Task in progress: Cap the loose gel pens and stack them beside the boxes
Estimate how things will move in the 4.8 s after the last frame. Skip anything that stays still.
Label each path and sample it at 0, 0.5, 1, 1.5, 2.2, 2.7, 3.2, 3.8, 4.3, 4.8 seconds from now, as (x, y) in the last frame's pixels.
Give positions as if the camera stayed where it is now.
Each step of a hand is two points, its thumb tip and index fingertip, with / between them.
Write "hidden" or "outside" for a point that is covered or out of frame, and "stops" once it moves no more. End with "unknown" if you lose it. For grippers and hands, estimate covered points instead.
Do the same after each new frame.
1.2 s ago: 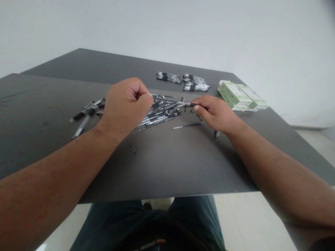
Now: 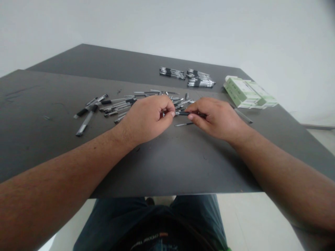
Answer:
right hand: (189, 117)/(185, 115) (192, 116)/(187, 115) (190, 114)/(188, 115) (190, 116)/(190, 116) (190, 115)/(189, 118) (193, 111)/(190, 113) (191, 113)/(190, 113) (192, 113)/(190, 116) (194, 110)/(189, 111) (197, 110)/(193, 111)

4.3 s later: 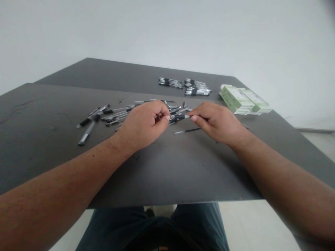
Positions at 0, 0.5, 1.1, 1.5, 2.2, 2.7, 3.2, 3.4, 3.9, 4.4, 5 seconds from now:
right hand: (191, 118)/(187, 119) (194, 118)/(190, 119) (194, 119)/(193, 122) (194, 122)/(190, 117) (198, 120)/(195, 116) (198, 118)/(195, 116) (195, 118)/(196, 120) (195, 117)/(198, 121) (192, 122)/(193, 120) (192, 121)/(196, 124) (193, 123)/(193, 121)

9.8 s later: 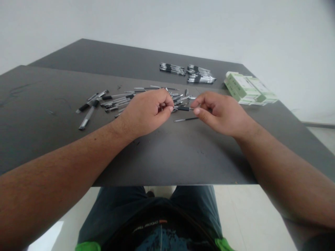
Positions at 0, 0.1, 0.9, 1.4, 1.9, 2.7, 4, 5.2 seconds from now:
right hand: (193, 111)/(194, 111) (193, 112)/(195, 112) (193, 111)/(196, 116) (193, 115)/(194, 113) (191, 112)/(194, 118) (192, 115)/(192, 114) (192, 115)/(192, 117) (192, 117)/(193, 118)

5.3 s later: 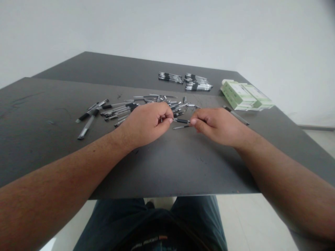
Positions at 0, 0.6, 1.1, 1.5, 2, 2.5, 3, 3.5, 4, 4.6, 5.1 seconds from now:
clear gel pen with black grip: (189, 122) (189, 122) (189, 122) (189, 123) (189, 123) (194, 111) (214, 90) (204, 98) (204, 95) stops
left hand: (168, 120)/(170, 121) (168, 121)/(170, 122) (168, 121)/(170, 122) (168, 121)/(170, 122) (168, 121)/(170, 122) (169, 119)/(173, 107) (168, 121)/(173, 113) (166, 121)/(169, 119) (164, 113)/(166, 114) (178, 107)/(176, 108) (177, 109)/(175, 111)
right hand: (190, 123)/(192, 127) (191, 126)/(191, 126) (190, 124)/(191, 127) (190, 126)/(189, 125) (189, 123)/(191, 127) (195, 113)/(197, 118) (211, 93)/(214, 95) (204, 104)/(204, 104) (204, 100)/(202, 102) (203, 98)/(202, 99) (202, 98)/(200, 99)

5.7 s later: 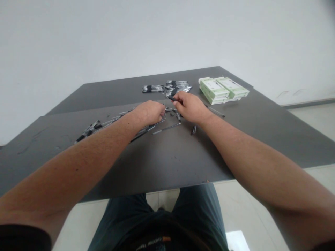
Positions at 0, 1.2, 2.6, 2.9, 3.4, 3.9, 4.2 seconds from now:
clear gel pen with black grip: (173, 99) (172, 101) (165, 116) (166, 118) (164, 120) (162, 121) (162, 123)
left hand: (159, 118)/(162, 118) (148, 129)/(147, 124) (146, 122)/(144, 122) (146, 122)/(143, 122) (144, 121)/(141, 121) (146, 123)/(144, 122) (147, 125)/(146, 124)
right hand: (175, 103)/(173, 104) (174, 106)/(173, 107) (166, 120)/(165, 121) (166, 122)/(165, 122) (165, 123)/(162, 123) (164, 124)/(161, 125) (163, 125)/(160, 126)

